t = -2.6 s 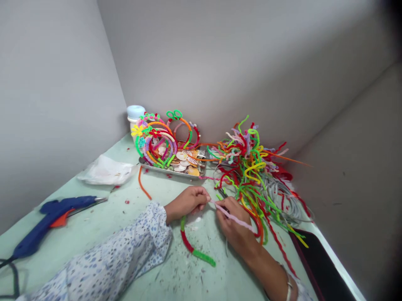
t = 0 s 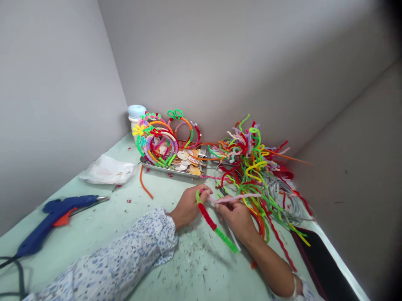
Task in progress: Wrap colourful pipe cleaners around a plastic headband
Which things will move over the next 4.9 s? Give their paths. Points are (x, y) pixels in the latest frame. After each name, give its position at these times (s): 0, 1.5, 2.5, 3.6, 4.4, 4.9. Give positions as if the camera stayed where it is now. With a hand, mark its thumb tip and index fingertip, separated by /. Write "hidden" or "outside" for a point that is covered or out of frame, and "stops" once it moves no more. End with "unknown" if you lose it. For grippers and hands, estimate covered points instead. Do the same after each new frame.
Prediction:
partly wrapped plastic headband: (202, 194) (206, 195) (210, 194) (211, 196) (213, 195) (211, 192)
pale pink pipe cleaner: (234, 198) (231, 183) (225, 180) (230, 179) (238, 205) (228, 216)
right hand: (218, 203)/(217, 207) (225, 197)/(222, 197) (224, 196)/(223, 200) (229, 199)/(228, 202) (234, 192)/(227, 195) (226, 196)/(222, 201)

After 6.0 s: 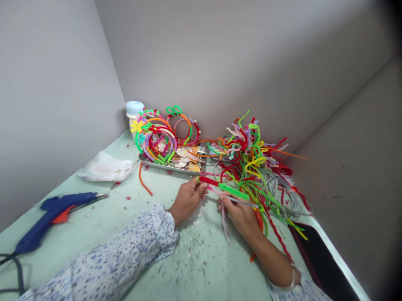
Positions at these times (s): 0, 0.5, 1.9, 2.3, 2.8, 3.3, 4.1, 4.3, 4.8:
pale pink pipe cleaner: (223, 213) (224, 212) (218, 198) (215, 200) (213, 201) (212, 202) stops
right hand: (222, 195)/(219, 200) (222, 196)/(219, 199) (220, 201)/(218, 198) (219, 203)/(216, 202) (218, 206)/(215, 203) (218, 207)/(215, 202) (218, 209)/(212, 205) stops

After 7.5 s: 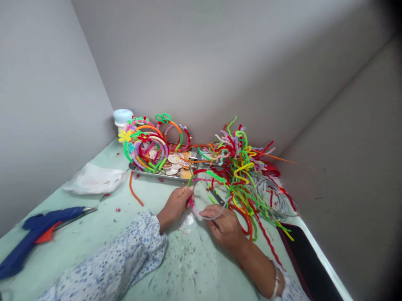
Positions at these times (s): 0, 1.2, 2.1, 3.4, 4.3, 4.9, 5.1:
pale pink pipe cleaner: (197, 213) (210, 202) (215, 197) (210, 196) (208, 199) (204, 207) (205, 202)
right hand: (209, 218)/(200, 216) (211, 207)/(211, 204) (211, 209)/(211, 209) stops

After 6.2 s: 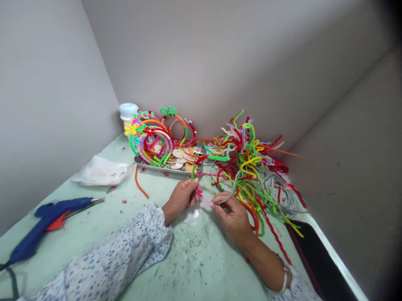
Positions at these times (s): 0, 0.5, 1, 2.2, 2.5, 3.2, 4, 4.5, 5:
pale pink pipe cleaner: (206, 204) (207, 211) (209, 217) (217, 209) (222, 209) (210, 213) (217, 213) stops
right hand: (214, 205)/(213, 203) (215, 205)/(212, 204) (216, 205)/(212, 204) (220, 199)/(216, 192) (223, 194)/(217, 191) (214, 198)/(215, 198) (218, 195)/(217, 200) (217, 197)/(216, 201) (216, 198)/(215, 198)

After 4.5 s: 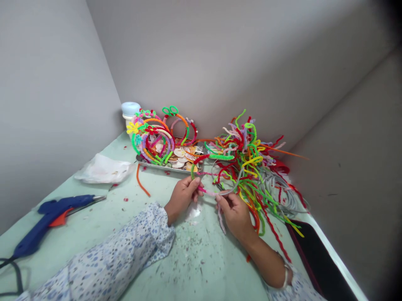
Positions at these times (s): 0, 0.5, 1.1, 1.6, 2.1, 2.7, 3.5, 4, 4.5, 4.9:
pale pink pipe cleaner: (219, 211) (219, 209) (216, 203) (213, 198) (212, 198) (213, 199) (217, 194) (223, 183) (221, 183) (219, 183)

